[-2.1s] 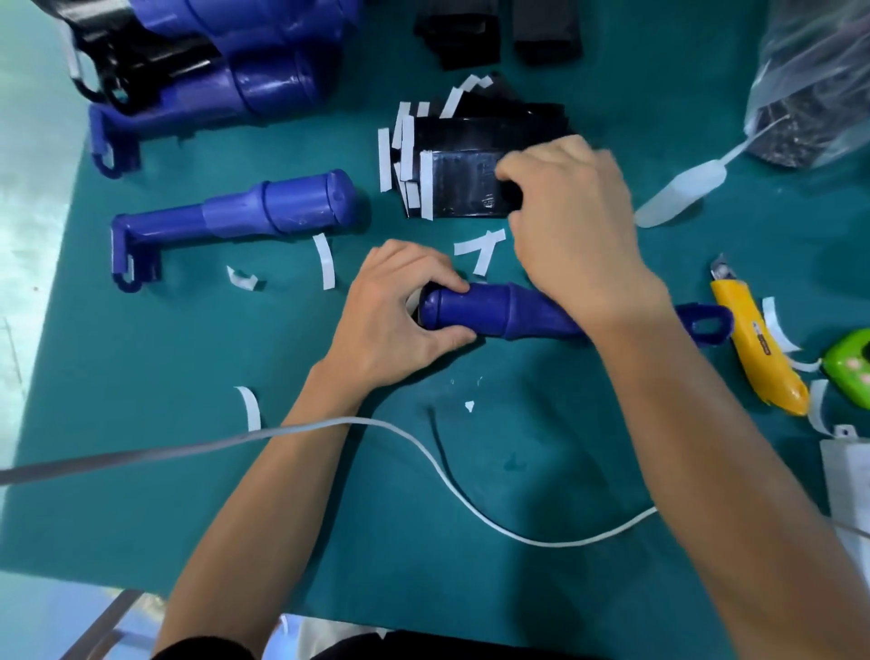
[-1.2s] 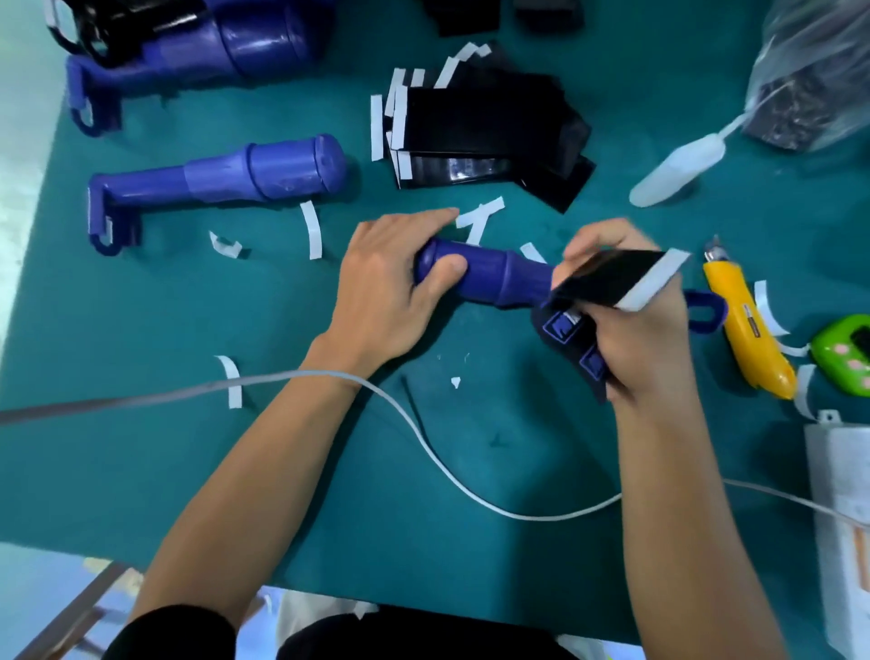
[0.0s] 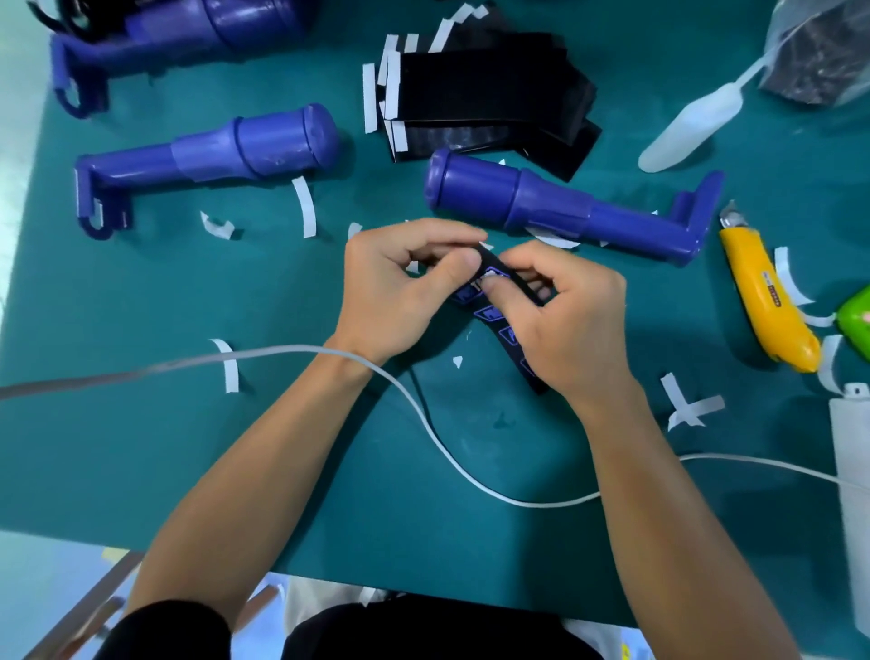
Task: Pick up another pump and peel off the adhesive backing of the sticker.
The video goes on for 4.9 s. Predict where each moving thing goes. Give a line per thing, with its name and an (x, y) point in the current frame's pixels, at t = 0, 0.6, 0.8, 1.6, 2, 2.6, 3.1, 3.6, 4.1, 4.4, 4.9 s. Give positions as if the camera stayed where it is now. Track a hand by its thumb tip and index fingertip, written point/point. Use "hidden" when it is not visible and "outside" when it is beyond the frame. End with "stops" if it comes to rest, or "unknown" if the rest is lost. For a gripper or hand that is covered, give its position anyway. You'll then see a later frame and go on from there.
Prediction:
black ProTaper sticker: (499, 310) (503, 291) (502, 310) (474, 352) (471, 358) (470, 361) (458, 363) (457, 360) (447, 357) stops
white adhesive backing strip: hidden (488, 234) (481, 241) (486, 262) (488, 266) (469, 263) (478, 271) (472, 258) stops
left hand: (469, 253)/(479, 235) (473, 266)/(489, 238) (459, 263)/(475, 247) (482, 256)/(483, 261) (489, 260)/(487, 267) (478, 265)/(472, 278) (473, 271)/(475, 277) (473, 273)/(477, 274) (471, 278)/(480, 275) (469, 281)/(474, 281) (474, 276)/(490, 268)
right hand: (492, 273)/(497, 274) (488, 266)/(496, 269) (526, 259)/(534, 217) (502, 279)/(495, 294) (508, 278)/(501, 302) (507, 285)/(494, 305) (503, 287)/(487, 306) (504, 285)/(489, 301) stops

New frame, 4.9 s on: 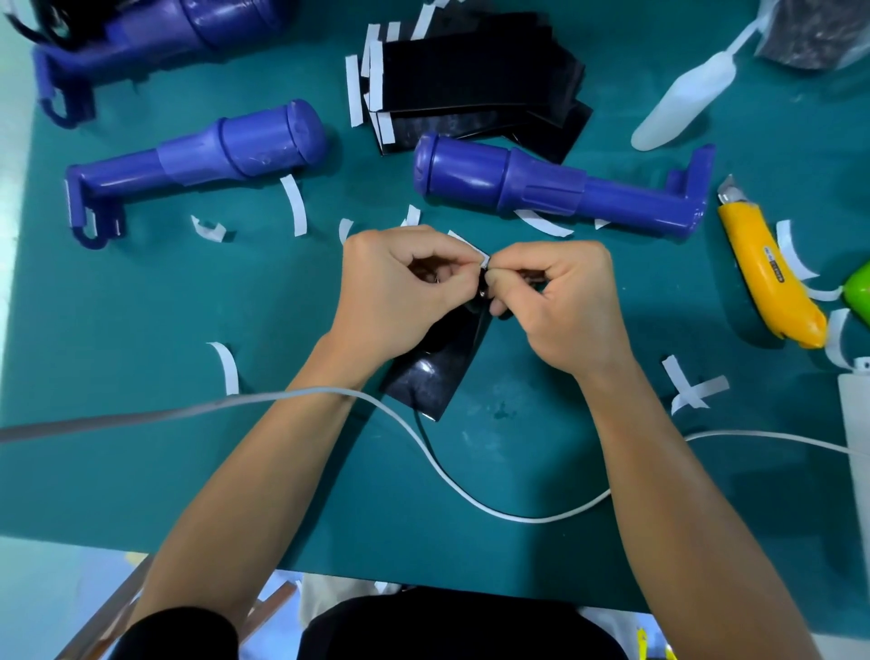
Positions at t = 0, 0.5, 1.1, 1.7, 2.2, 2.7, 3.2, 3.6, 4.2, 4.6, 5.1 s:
black ProTaper sticker: (443, 346) (444, 350) (450, 347) (456, 348) (463, 314) (506, 288) (506, 286) (508, 286) (489, 298) (504, 279) (592, 249)
white adhesive backing strip: (469, 246) (477, 258) (465, 246) (463, 243) (460, 233) (365, 233) (426, 226) (458, 261) stops
left hand: (468, 266)/(483, 257) (456, 266)/(467, 264) (462, 265)/(475, 261) (466, 268)/(472, 274) (429, 241)/(437, 235) (377, 220)/(393, 173) (420, 233)/(438, 203) (415, 244)/(438, 225) (453, 239)/(467, 221) (446, 232)/(449, 218) (446, 229)/(430, 153)
right hand: (499, 271)/(482, 286) (493, 274)/(479, 293) (502, 270)/(487, 288) (500, 266)/(488, 290) (522, 257)/(508, 275) (559, 245)/(556, 255) (562, 242)/(552, 258) (555, 242)/(549, 256) (539, 249)/(533, 272) (564, 231)/(554, 240) (657, 218)/(653, 244)

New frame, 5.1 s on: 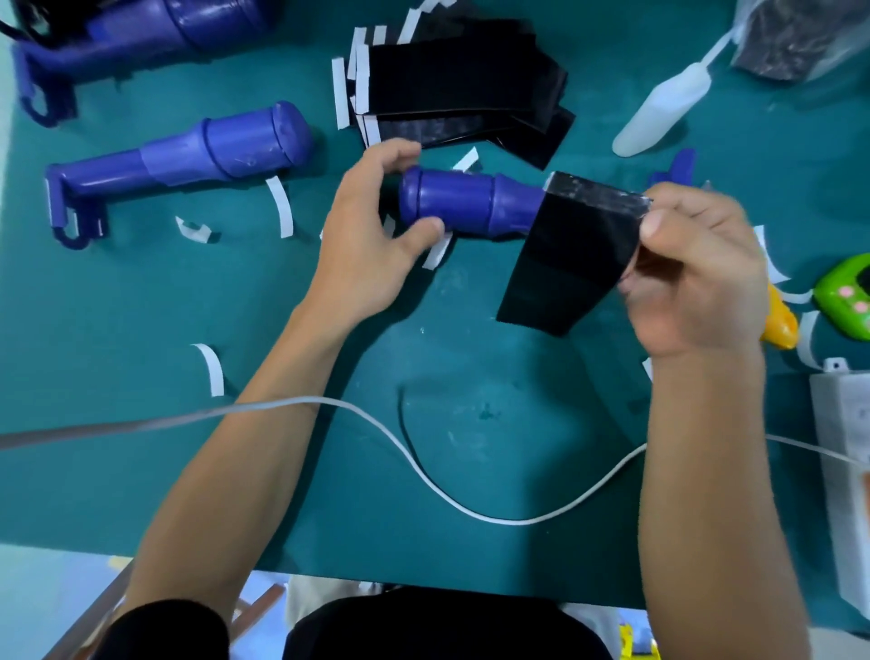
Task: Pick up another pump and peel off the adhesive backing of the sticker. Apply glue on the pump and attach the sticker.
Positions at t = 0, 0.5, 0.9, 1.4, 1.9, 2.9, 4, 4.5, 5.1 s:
blue plastic pump: (537, 208) (547, 218) (547, 228) (557, 240) (557, 239) (547, 204) (547, 204) (549, 207) (544, 201)
black ProTaper sticker: (571, 253) (550, 310) (470, 367) (463, 371) (446, 389) (494, 270) (463, 298) (602, 364) (475, 329)
left hand: (431, 231)/(415, 156) (431, 274)/(427, 194) (431, 264)/(433, 203) (432, 276)/(441, 178) (441, 281)/(429, 199) (465, 270)/(471, 245) (443, 273)/(428, 271) (440, 254)/(421, 189) (436, 244)/(425, 198)
right hand: (633, 224)/(628, 249) (600, 284)/(605, 308) (536, 315)/(532, 334) (551, 362)/(494, 309) (497, 357)/(488, 301) (580, 249)/(568, 225) (493, 261)/(486, 264) (610, 248)/(602, 264) (491, 265)/(483, 270)

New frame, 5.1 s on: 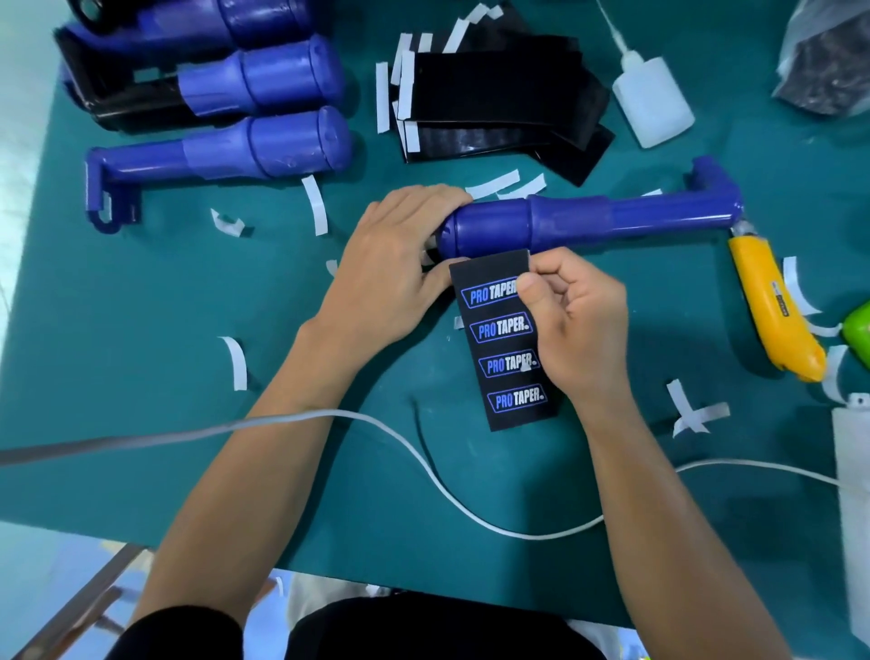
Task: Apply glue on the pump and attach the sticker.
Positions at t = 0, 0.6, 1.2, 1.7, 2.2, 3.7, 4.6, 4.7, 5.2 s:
blue plastic pump: (585, 219) (576, 245) (586, 264) (580, 271) (582, 270) (583, 272) (583, 269) (571, 267) (575, 268)
black ProTaper sticker: (503, 340) (534, 339) (507, 339) (475, 347) stops
left hand: (471, 253)/(462, 207) (472, 284)/(484, 211) (472, 286)/(473, 222) (453, 293)/(468, 222) (428, 281)/(464, 227) (445, 252)/(468, 226) (449, 257)/(479, 221) (449, 258)/(479, 224) (476, 254)/(487, 220)
right hand: (524, 277)/(515, 282) (560, 273)/(578, 293) (538, 276)/(532, 287) (511, 289)/(503, 303) (512, 283)/(506, 307) (514, 281)/(520, 328) (556, 253)/(571, 245) (528, 247)/(547, 229) (518, 242)/(527, 233)

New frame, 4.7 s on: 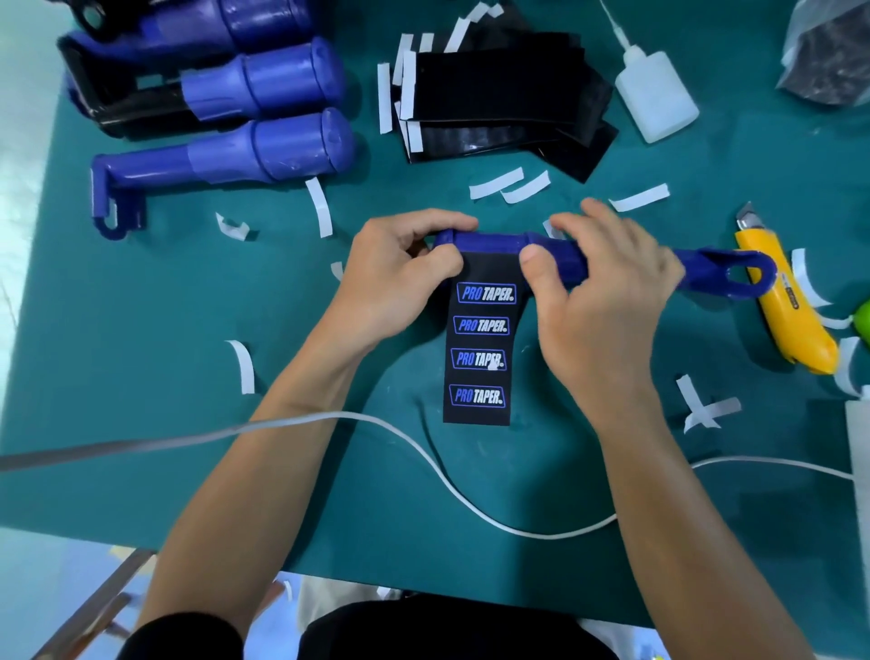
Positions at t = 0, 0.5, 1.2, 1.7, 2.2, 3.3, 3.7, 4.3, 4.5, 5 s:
black ProTaper sticker: (481, 339) (480, 340) (481, 339) (482, 336) (482, 335) (483, 342) (483, 341) (485, 340) (484, 343) (479, 309)
left hand: (455, 257)/(484, 222) (481, 253)/(492, 219) (466, 240)/(494, 228) (450, 227)/(485, 219) (439, 260)/(486, 228) (466, 257)/(494, 233) (452, 235)/(488, 232) (466, 225)/(492, 236) (471, 232)/(492, 237) (499, 261)/(470, 183)
right hand: (534, 245)/(552, 227) (524, 240)/(532, 231) (544, 246)/(530, 223) (553, 233)/(534, 226) (533, 238)/(533, 232) (526, 240)/(532, 235) (545, 240)/(537, 234) (597, 261)/(573, 222) (577, 297)/(565, 254) (565, 288)/(567, 225)

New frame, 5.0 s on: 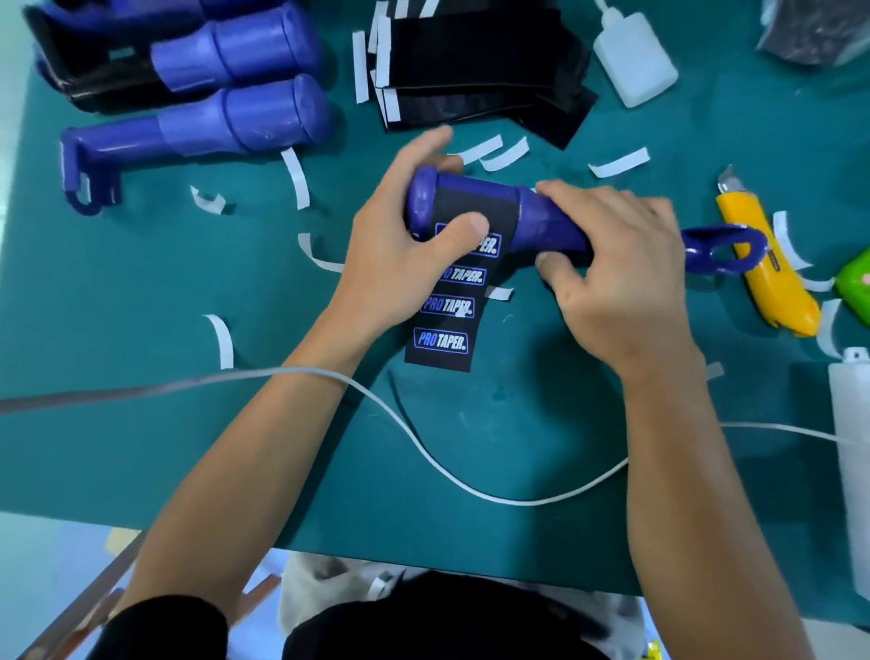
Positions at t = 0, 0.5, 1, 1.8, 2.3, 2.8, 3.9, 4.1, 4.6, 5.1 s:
blue plastic pump: (568, 229) (560, 252) (567, 238) (572, 239) (568, 251) (565, 252) (486, 278) (457, 295) (528, 287) (514, 215)
black ProTaper sticker: (458, 278) (452, 269) (457, 242) (463, 250) (460, 243) (464, 229) (464, 172) (469, 193) (601, 195) (615, 193)
left hand: (476, 225)/(446, 147) (475, 227)/(455, 175) (476, 239)/(445, 172) (477, 254)/(445, 165) (461, 259)/(464, 204) (458, 253)/(445, 137) (432, 171)/(485, 212) (452, 175)/(465, 237) (512, 255)/(517, 227) (388, 257)/(416, 205)
right hand: (545, 255)/(545, 190) (524, 263)/(543, 232) (537, 242)/(555, 217) (538, 241)/(557, 221) (537, 253)/(550, 228) (532, 251)/(539, 238) (503, 232)/(464, 315) (521, 231)/(516, 238) (589, 205)/(604, 159) (585, 219)/(648, 154)

